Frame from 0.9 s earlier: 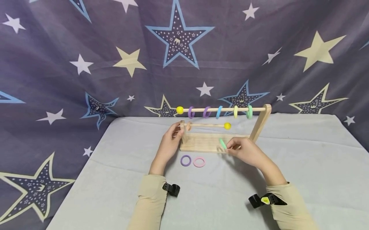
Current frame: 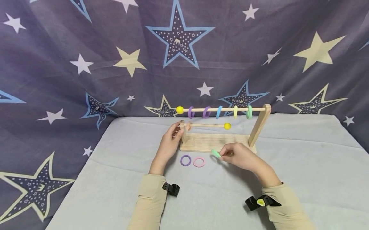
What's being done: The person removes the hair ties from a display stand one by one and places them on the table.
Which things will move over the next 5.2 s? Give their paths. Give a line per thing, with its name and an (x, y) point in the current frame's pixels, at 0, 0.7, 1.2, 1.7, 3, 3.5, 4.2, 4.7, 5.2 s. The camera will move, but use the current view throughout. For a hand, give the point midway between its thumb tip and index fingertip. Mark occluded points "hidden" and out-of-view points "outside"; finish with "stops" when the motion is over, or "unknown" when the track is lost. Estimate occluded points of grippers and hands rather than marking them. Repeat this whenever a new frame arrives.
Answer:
mint green hair tie: (216, 154) (214, 158) (214, 160) (213, 164) stops
right hand: (216, 157) (215, 160) (215, 162) (215, 161) (198, 136) (190, 132) (184, 131) (183, 133) (186, 132)

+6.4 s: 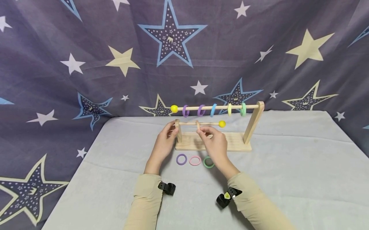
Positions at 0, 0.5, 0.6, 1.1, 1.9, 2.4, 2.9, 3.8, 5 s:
peach hair tie: (198, 125) (205, 125) (207, 125) (214, 125) (221, 124) (223, 124) (226, 123) (229, 129) (223, 152)
right hand: (194, 130) (202, 129) (203, 129) (210, 130) (218, 128) (221, 128) (222, 127) (226, 133) (223, 154)

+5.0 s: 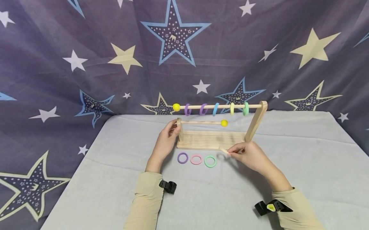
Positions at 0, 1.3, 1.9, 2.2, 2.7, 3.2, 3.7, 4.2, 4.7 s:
peach hair tie: (225, 151) (221, 160) stops
right hand: (224, 153) (221, 161) (223, 157) (227, 150) (235, 137) (248, 130) (259, 125) (260, 123) (256, 123)

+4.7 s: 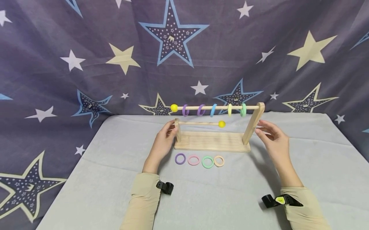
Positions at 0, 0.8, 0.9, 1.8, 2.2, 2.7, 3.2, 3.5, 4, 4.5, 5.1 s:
light purple hair tie: (185, 111) (185, 111) (185, 111) (185, 111) (185, 111) (184, 110) (184, 110) (182, 110) (177, 108) (172, 108) (167, 110)
left hand: (173, 123) (173, 122) (172, 121) (169, 115) (175, 115) (180, 114) (179, 113) (176, 113) (172, 113) (168, 113) (166, 115)

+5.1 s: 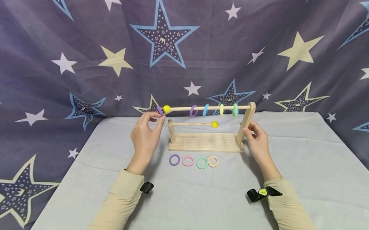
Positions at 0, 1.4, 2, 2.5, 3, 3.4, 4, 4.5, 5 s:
light purple hair tie: (160, 111) (178, 128) (184, 131) (187, 134) (191, 137) (194, 139) (197, 142) (200, 144) (202, 146)
left hand: (159, 116) (172, 134) (177, 137) (181, 140) (185, 142) (187, 144) (189, 147) (191, 148) (194, 150)

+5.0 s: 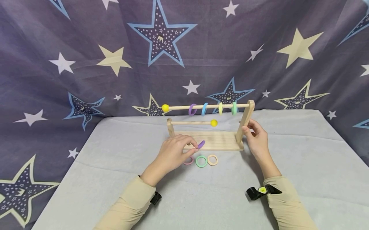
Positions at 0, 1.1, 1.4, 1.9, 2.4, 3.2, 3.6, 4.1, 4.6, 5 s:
light purple hair tie: (201, 144) (208, 150) (212, 151) (218, 155) (222, 158) (227, 158) (227, 158) (227, 160) stops
left hand: (194, 149) (200, 152) (204, 153) (210, 156) (214, 159) (219, 159) (220, 159) (219, 161) (217, 158) (213, 149)

